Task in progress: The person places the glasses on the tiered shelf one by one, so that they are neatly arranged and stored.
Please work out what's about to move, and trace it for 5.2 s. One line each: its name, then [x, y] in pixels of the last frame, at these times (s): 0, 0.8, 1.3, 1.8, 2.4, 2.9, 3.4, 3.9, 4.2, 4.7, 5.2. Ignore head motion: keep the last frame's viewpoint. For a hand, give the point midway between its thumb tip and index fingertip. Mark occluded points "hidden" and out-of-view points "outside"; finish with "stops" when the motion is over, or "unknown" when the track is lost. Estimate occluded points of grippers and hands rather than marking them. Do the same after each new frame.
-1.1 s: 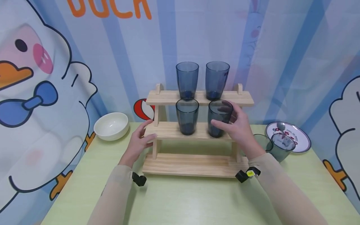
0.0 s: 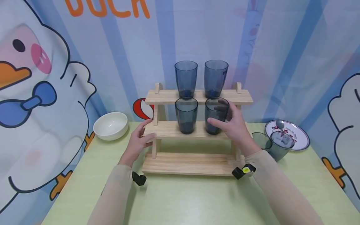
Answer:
dark blue translucent glass: [280, 146] [280, 146] [280, 146] [280, 146] [280, 146] [280, 146] [280, 146] [279, 148] [279, 148] [282, 152] [297, 153]
right hand: [210, 108] [216, 111] [230, 116] [253, 122] [274, 131] [273, 137] [271, 138] [270, 138] [271, 138] [274, 140] [287, 141]

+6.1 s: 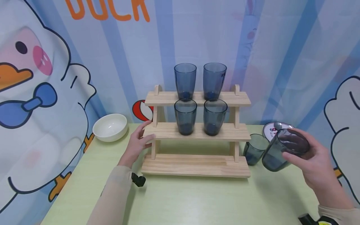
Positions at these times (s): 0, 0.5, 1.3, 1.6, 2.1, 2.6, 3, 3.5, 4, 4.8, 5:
dark blue translucent glass: [285, 150] [264, 149] [224, 150] [211, 150] [196, 150] [189, 152] [187, 153] stops
right hand: [277, 138] [256, 139] [219, 140] [206, 142] [192, 141] [185, 143] [183, 145] [183, 145] [188, 147] [222, 151] [231, 150]

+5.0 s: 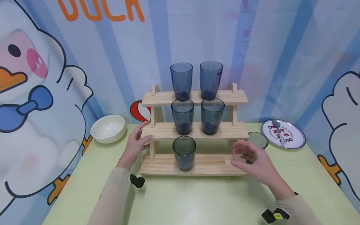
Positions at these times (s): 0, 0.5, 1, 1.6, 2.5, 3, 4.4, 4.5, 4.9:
dark blue translucent glass: [256, 144] [256, 144] [256, 144] [254, 147] [259, 150] [271, 153] [227, 150] [224, 150] [215, 152]
right hand: [229, 149] [252, 138] [251, 138] [247, 139] [251, 141] [264, 143] [222, 141] [219, 141] [211, 143]

